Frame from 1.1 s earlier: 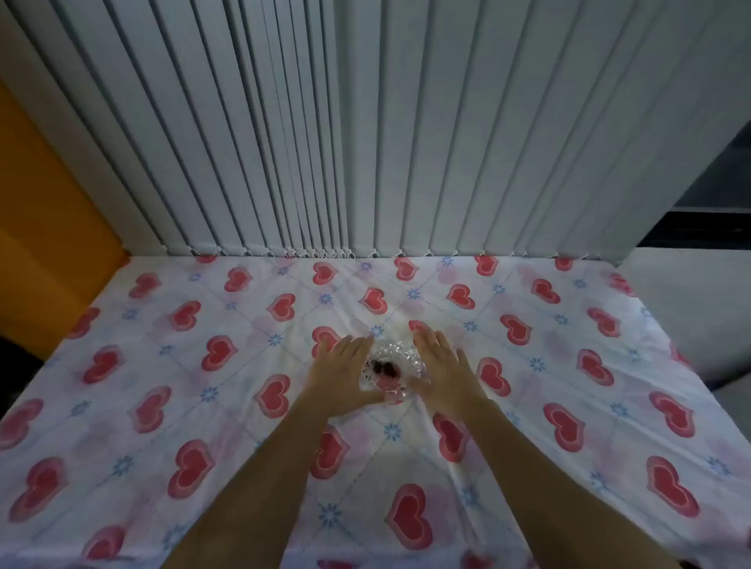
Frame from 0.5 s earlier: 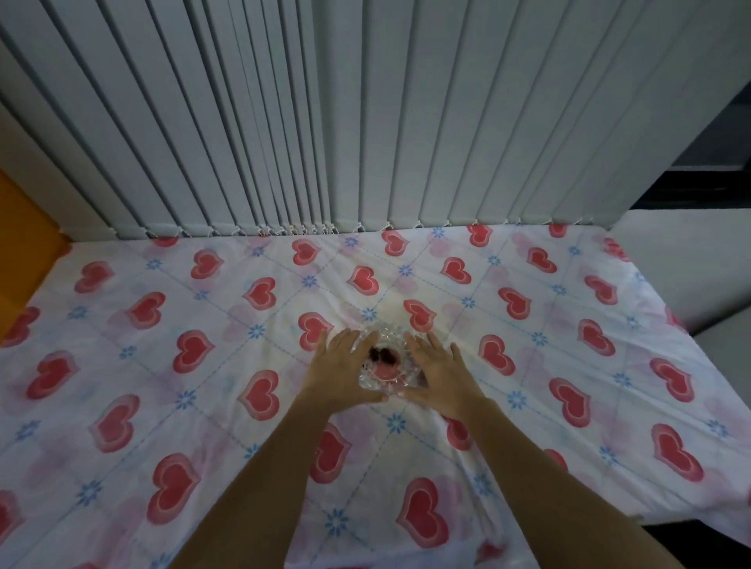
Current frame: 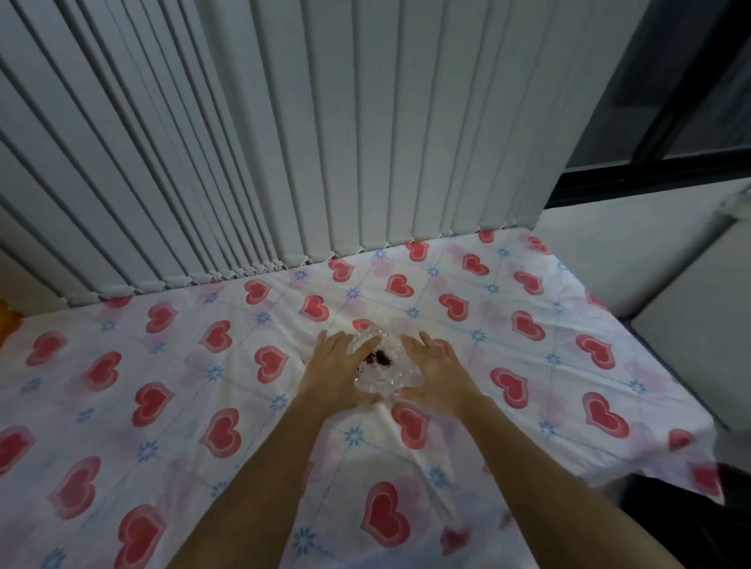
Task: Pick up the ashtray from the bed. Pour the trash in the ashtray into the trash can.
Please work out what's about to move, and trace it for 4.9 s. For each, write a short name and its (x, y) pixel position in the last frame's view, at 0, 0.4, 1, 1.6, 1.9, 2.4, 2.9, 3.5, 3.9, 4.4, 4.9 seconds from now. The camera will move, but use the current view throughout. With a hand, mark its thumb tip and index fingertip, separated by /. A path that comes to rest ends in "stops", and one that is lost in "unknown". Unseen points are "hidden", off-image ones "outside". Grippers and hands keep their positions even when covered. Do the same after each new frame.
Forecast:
clear glass ashtray: (386, 363) (568, 332) outside outside outside outside outside outside outside outside outside
small dark bits of trash: (378, 358) (555, 324) outside outside outside outside outside hidden hidden hidden hidden
left hand: (383, 397)/(375, 331) (556, 371)/(536, 290) outside outside outside (744, 542)/(739, 485) (722, 555)/(718, 495) (739, 557)/(714, 495) (746, 557)/(712, 491) (749, 555)/(713, 489) outside/(726, 497)
right hand: (393, 388)/(403, 331) (568, 367)/(589, 300) outside outside outside outside outside outside outside outside outside

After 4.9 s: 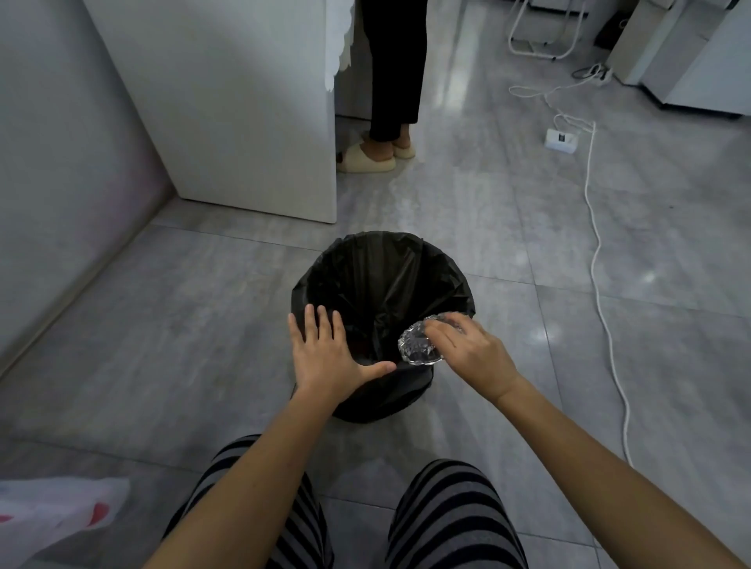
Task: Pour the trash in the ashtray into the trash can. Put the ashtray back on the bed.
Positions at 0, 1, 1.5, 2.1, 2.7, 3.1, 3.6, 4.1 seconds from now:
clear glass ashtray: (427, 340) outside hidden hidden hidden hidden hidden hidden
left hand: (396, 359)/(333, 304) outside unknown
right hand: (445, 324)/(432, 331) outside unknown

